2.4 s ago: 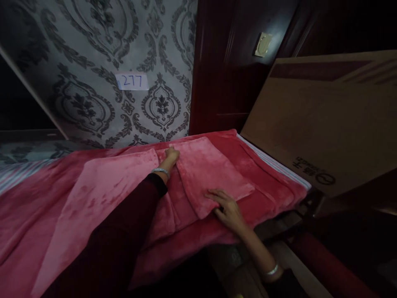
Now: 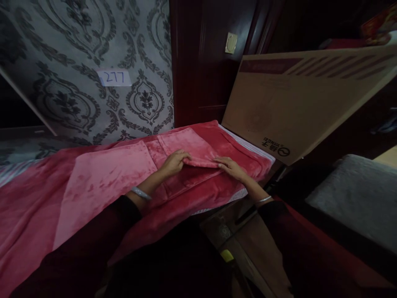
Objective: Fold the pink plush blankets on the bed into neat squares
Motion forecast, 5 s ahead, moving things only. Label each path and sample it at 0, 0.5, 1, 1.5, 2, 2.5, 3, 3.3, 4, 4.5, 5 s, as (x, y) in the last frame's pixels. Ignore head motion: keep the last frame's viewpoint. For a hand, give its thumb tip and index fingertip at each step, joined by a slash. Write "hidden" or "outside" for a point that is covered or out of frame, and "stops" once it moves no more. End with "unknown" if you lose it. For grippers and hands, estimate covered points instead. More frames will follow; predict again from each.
pink plush blanket: (148, 168) (149, 166) (149, 171) (150, 172) (151, 175) (149, 169) (157, 179) (158, 179) (157, 177) (155, 174) (152, 180)
left hand: (181, 162)/(192, 162) (182, 164)/(190, 165) (190, 178)/(196, 174) (192, 185)/(188, 180) (189, 188)/(189, 188) (169, 166)/(176, 164) (177, 147)/(173, 140) (172, 145)/(167, 141) (160, 141)/(162, 137) (170, 140)/(165, 132) (190, 151)/(188, 144)
right hand: (217, 165)/(211, 161) (216, 165)/(214, 162) (221, 165)/(219, 165) (223, 168)/(220, 168) (224, 168)/(220, 167) (187, 190)/(181, 179) (187, 193)/(181, 179) (188, 195)/(182, 178) (195, 183)/(187, 171) (189, 186)/(186, 170) (204, 169)/(206, 158)

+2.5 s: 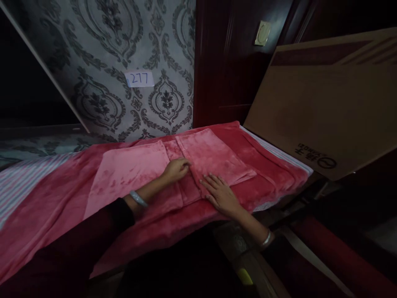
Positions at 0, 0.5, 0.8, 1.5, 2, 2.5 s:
pink plush blanket: (166, 170) (174, 180) (174, 180) (174, 178) (172, 175) (169, 180)
left hand: (187, 168)/(193, 166) (195, 148)/(191, 140) (190, 146)/(185, 141) (178, 141)/(180, 137) (188, 140)/(184, 132) (208, 153)/(206, 145)
right hand: (204, 195)/(198, 182) (204, 198)/(199, 183) (205, 200)/(200, 182) (213, 189)/(205, 175) (207, 192)/(205, 174) (223, 174)/(226, 162)

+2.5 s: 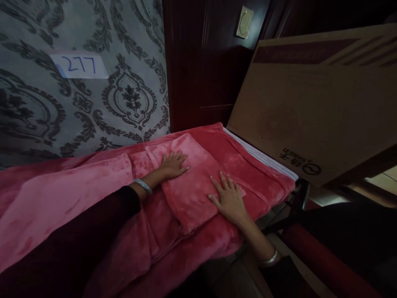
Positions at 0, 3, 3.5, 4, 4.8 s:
pink plush blanket: (136, 211) hidden (135, 194) (132, 205) (128, 226)
right hand: (208, 194)/(211, 177) (136, 274)/(92, 285) unknown

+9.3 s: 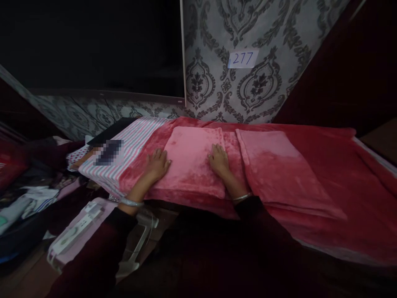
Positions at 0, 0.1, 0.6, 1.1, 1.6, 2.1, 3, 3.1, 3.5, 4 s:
left hand: (171, 161)/(169, 152) (177, 163)/(176, 152) (196, 181)/(193, 166) (173, 165)/(170, 153) (171, 145)/(166, 150) (166, 147)/(167, 150) (206, 148)/(208, 141) (206, 148)/(208, 141) (187, 143)/(184, 136) (204, 158)/(203, 147)
right hand: (210, 156)/(212, 145) (210, 156)/(211, 144) (209, 168)/(211, 157) (223, 155)/(227, 144) unknown

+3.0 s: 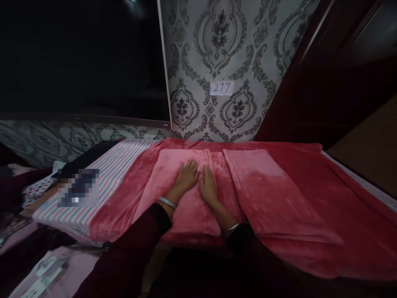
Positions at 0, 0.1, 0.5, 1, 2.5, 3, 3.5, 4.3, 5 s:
left hand: (197, 173)/(198, 164) (197, 173)/(198, 165) (176, 168)/(173, 161) (195, 186)/(193, 173) (196, 168)/(195, 161) (167, 165)/(166, 158) (192, 203)/(192, 184) (162, 206)/(160, 191) unknown
right hand: (201, 176)/(203, 165) (201, 177)/(202, 166) (200, 180)/(201, 167) (209, 172)/(209, 163) (205, 158)/(205, 149) unknown

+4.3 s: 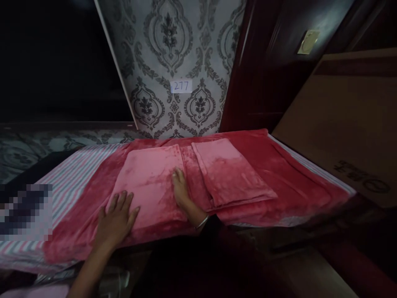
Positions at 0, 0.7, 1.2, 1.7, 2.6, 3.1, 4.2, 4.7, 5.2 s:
right hand: (173, 173)/(173, 166) (218, 200)/(215, 183) (224, 202)/(212, 187) (216, 205)/(208, 191) (227, 162)/(223, 156) (226, 155)/(223, 149) (227, 153)/(223, 148) (227, 152)/(223, 147) (247, 158)/(242, 152)

